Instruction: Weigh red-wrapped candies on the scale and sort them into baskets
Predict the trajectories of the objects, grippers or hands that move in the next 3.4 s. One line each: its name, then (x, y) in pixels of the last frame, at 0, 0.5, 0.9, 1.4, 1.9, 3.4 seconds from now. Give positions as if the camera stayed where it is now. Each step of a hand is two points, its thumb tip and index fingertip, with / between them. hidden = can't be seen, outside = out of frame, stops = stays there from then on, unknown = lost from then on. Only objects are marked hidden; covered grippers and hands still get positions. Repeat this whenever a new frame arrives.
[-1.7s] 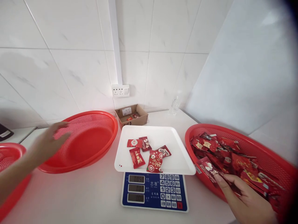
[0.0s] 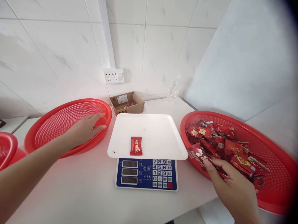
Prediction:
bunch of red-wrapped candies: (97, 123) (76, 138) stops
red candy with yellow lettering: (136, 146) (133, 132) (86, 133) stops
left hand: (105, 125)/(104, 116) (131, 135)/(137, 135) (91, 176)/(91, 163) (87, 178)/(88, 177) (89, 176)/(90, 178) (87, 178)/(89, 179)
right hand: (205, 160)/(206, 163) (203, 163)/(204, 163) (204, 164)/(203, 165) (206, 166)/(202, 166) (205, 167)/(200, 166) (202, 155)/(203, 165)

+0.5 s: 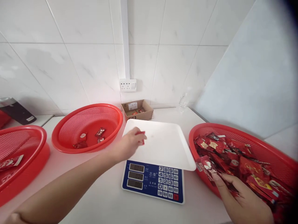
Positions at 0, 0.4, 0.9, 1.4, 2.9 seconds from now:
red candy with yellow lettering: (141, 137) (98, 133) stops
left hand: (140, 139)/(145, 139) (103, 171)/(102, 160) (98, 174)/(98, 174) (99, 173)/(99, 175) (97, 174)/(98, 176)
right hand: (212, 175)/(214, 177) (213, 176)/(212, 178) (214, 178)/(211, 179) (213, 179)/(209, 179) (210, 166)/(212, 177)

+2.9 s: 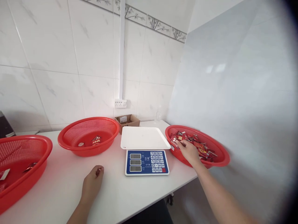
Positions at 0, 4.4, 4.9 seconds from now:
maroon candy with white emblem: (175, 142) (142, 141) (142, 141)
orange-red packet with gold print: hidden (168, 130) (155, 139)
right hand: (176, 140)/(179, 148) (165, 129)/(166, 128) (162, 131)/(160, 128)

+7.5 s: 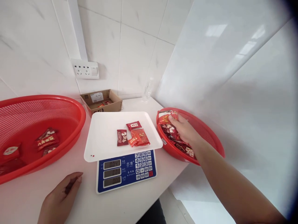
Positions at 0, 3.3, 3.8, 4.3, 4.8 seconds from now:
red perforated plastic basket: (35, 136) hidden hidden outside outside
small dark red candy: (173, 116) (129, 139) (129, 139) (129, 139) hidden
right hand: (168, 115)/(163, 114) (176, 149)/(171, 141) (176, 147)/(172, 140) (177, 148)/(172, 141) (177, 146)/(173, 142)

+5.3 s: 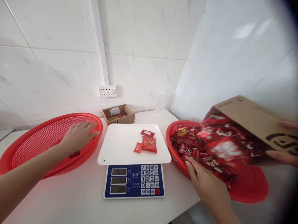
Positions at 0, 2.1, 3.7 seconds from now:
red candy with white circle and ends: hidden (204, 139) (130, 168)
left hand: (100, 130)/(100, 127) (118, 162)/(124, 147) (119, 156)/(126, 162)
right hand: (189, 164)/(185, 158) (204, 140)/(205, 136) (128, 162)/(139, 175)

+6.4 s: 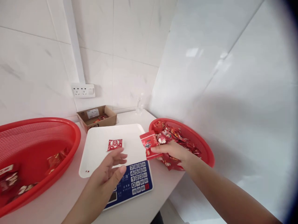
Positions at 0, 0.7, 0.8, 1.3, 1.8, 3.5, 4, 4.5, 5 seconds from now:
flat red packet with striped edges: (150, 144) (93, 149) (88, 147) (89, 150) (106, 157) (112, 157) stops
maroon candy with white heart: (169, 162) (135, 149) (131, 151) (124, 154) stops
dark red candy with gold print: hidden hidden hidden (141, 138) (135, 144) (130, 143) stops
left hand: (122, 162)/(123, 151) (90, 146)/(90, 148) (84, 145)/(85, 145) (92, 148)/(87, 139) (106, 156)/(103, 142) (116, 162)/(117, 157) (114, 160)/(115, 156) (115, 161)/(117, 157) (105, 154)/(105, 151)
right hand: (150, 149)/(152, 149) (128, 161)/(130, 148) (130, 161)/(129, 143) (131, 139)/(133, 134) (133, 142)/(132, 133) (159, 148)/(158, 146) (164, 144)/(164, 142) (160, 151)/(158, 152) (161, 140)/(157, 135)

